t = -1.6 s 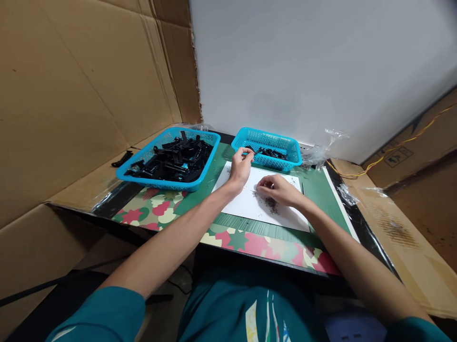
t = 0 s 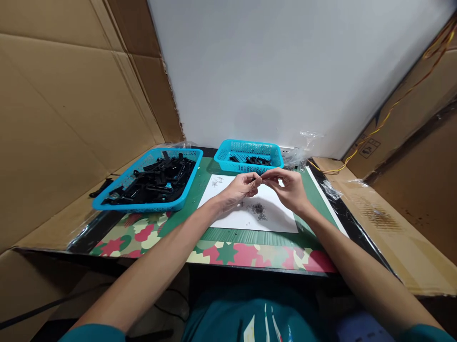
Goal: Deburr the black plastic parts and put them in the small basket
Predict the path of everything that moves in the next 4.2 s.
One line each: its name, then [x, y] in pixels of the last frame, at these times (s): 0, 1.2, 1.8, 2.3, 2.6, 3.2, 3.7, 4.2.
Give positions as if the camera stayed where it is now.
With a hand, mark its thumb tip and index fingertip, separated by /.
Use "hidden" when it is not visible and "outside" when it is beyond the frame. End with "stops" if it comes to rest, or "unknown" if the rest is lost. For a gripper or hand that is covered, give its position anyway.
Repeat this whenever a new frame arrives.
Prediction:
black plastic part: [257, 179] [263, 178] [268, 179] [269, 181] [268, 182] [272, 181] [268, 187] [268, 192]
left hand: [264, 178]/[258, 186] [265, 187]/[266, 181] [270, 191]/[265, 175] [270, 194]/[267, 176] [269, 196]/[268, 179] [269, 189]/[270, 182] [270, 192]/[268, 187] [266, 195]/[266, 192]
right hand: [262, 180]/[261, 180] [270, 183]/[271, 185] [272, 190]/[270, 194] [271, 192]/[270, 197] [270, 194]/[270, 199] [269, 190]/[267, 191] [273, 188]/[270, 191] [288, 188]/[297, 194]

